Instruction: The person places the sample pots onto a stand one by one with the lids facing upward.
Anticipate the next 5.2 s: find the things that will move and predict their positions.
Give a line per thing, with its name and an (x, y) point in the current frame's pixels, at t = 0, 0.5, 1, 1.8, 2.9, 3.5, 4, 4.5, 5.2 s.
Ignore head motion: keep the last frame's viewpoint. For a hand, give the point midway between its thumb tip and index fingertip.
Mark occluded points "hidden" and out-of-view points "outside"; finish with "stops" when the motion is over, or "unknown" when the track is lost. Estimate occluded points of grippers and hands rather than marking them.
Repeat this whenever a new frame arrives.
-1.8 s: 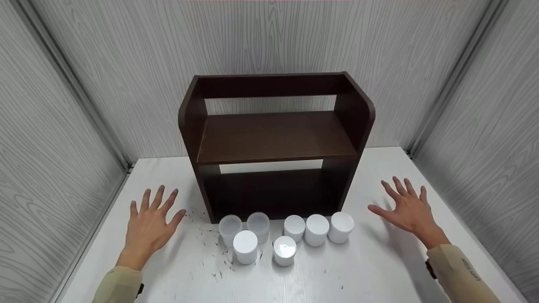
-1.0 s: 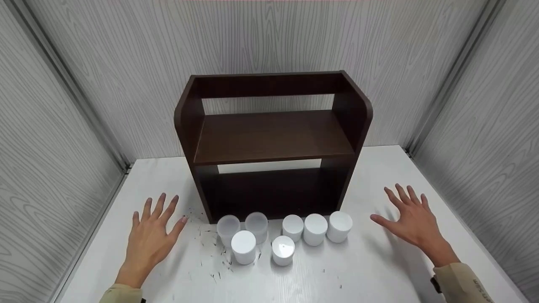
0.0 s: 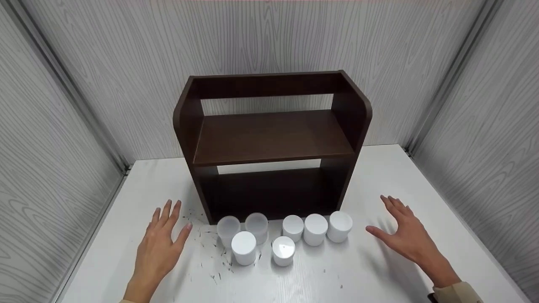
left hand: (182, 208) (183, 205) (188, 194) (196, 179) stops
right hand: (371, 208) (360, 215) (350, 218) (343, 216) (339, 217) stops

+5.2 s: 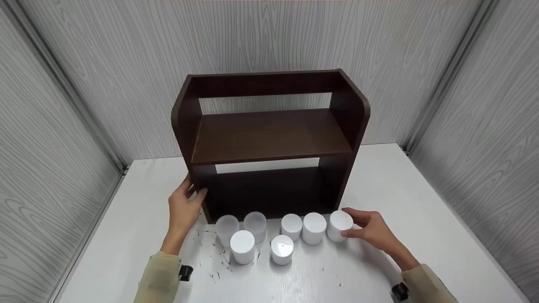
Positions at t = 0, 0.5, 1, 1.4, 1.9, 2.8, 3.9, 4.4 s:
white lidded sample pot: (339, 226) (342, 223) (345, 215) (339, 210) (327, 201) (305, 175) (277, 141) (263, 130)
right hand: (338, 217) (341, 213) (343, 205) (339, 200) (328, 190) (304, 164) (275, 129) (261, 117)

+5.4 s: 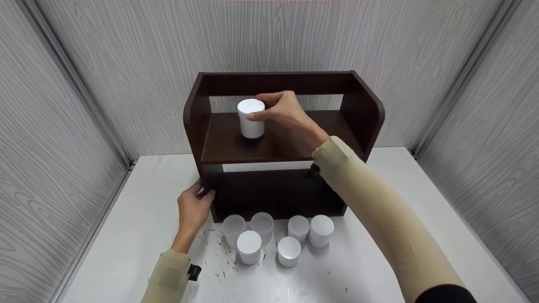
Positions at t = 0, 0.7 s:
white lidded sample pot: (252, 119) (236, 114)
right hand: (248, 103) (232, 99)

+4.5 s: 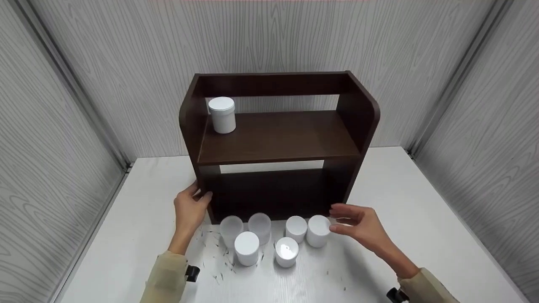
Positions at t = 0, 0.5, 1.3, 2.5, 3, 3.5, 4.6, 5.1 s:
right hand: (327, 213) (332, 219) (322, 220) stops

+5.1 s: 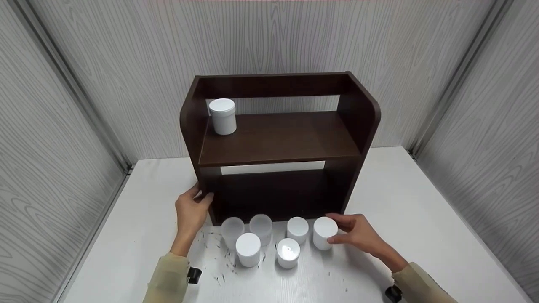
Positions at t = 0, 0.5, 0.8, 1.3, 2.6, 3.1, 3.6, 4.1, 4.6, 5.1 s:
white lidded sample pot: (324, 233) (326, 230) (326, 228) (324, 224) (313, 205) (306, 189) (296, 171) (281, 154) (263, 143) (247, 134)
right hand: (323, 223) (324, 219) (325, 217) (323, 213) (312, 195) (305, 179) (295, 159) (279, 141) (261, 130) (244, 120)

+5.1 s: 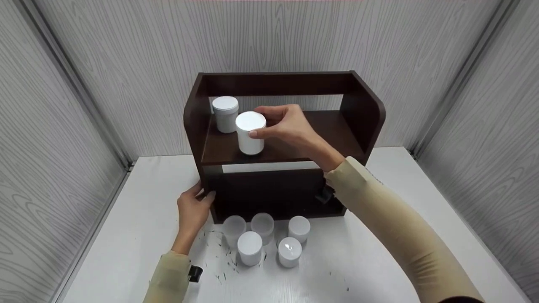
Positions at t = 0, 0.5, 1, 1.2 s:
white lidded sample pot: (251, 133) (237, 130) (232, 128) (230, 127)
right hand: (248, 119) (233, 116) (228, 112) (227, 112)

